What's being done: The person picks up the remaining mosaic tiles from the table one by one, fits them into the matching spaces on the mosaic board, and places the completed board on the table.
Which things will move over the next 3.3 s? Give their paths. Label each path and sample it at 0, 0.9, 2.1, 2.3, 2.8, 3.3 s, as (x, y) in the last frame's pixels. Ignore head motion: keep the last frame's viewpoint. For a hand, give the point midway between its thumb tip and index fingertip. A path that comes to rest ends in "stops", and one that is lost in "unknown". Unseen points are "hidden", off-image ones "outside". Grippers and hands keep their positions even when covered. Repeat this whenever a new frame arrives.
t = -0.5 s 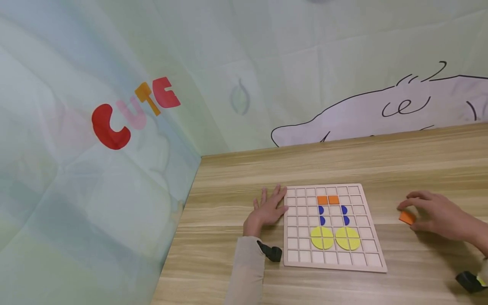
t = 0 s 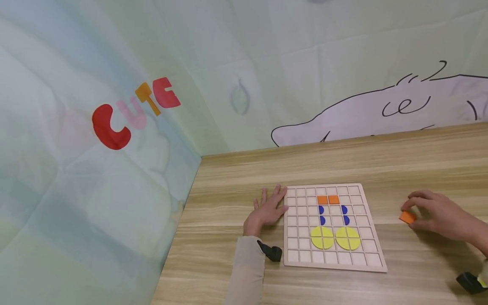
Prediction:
orange square tile: (407, 218) (399, 212) (356, 198) (351, 199) (345, 199) hidden
right hand: (395, 219) (387, 214) (345, 199) (340, 200) (334, 199) unknown

